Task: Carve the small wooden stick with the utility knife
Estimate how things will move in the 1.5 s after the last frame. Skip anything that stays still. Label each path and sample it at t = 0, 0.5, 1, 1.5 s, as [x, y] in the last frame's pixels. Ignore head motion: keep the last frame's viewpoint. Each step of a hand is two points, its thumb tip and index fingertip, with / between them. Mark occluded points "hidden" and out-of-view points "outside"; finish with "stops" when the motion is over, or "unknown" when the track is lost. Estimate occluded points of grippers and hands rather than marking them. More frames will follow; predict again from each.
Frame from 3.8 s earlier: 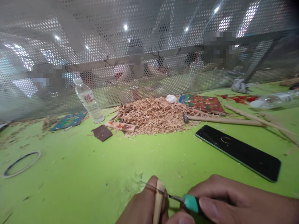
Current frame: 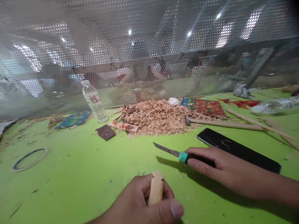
small wooden stick: [156, 189] [144, 215] hidden hidden
utility knife with black and teal handle: [183, 157] [187, 150] [182, 109] [162, 121]
left hand: [189, 201]/[168, 210] [169, 200]/[160, 221] unknown
right hand: [184, 163]/[184, 170] [184, 160]/[187, 160] [166, 120]/[168, 114] [160, 126]/[162, 120]

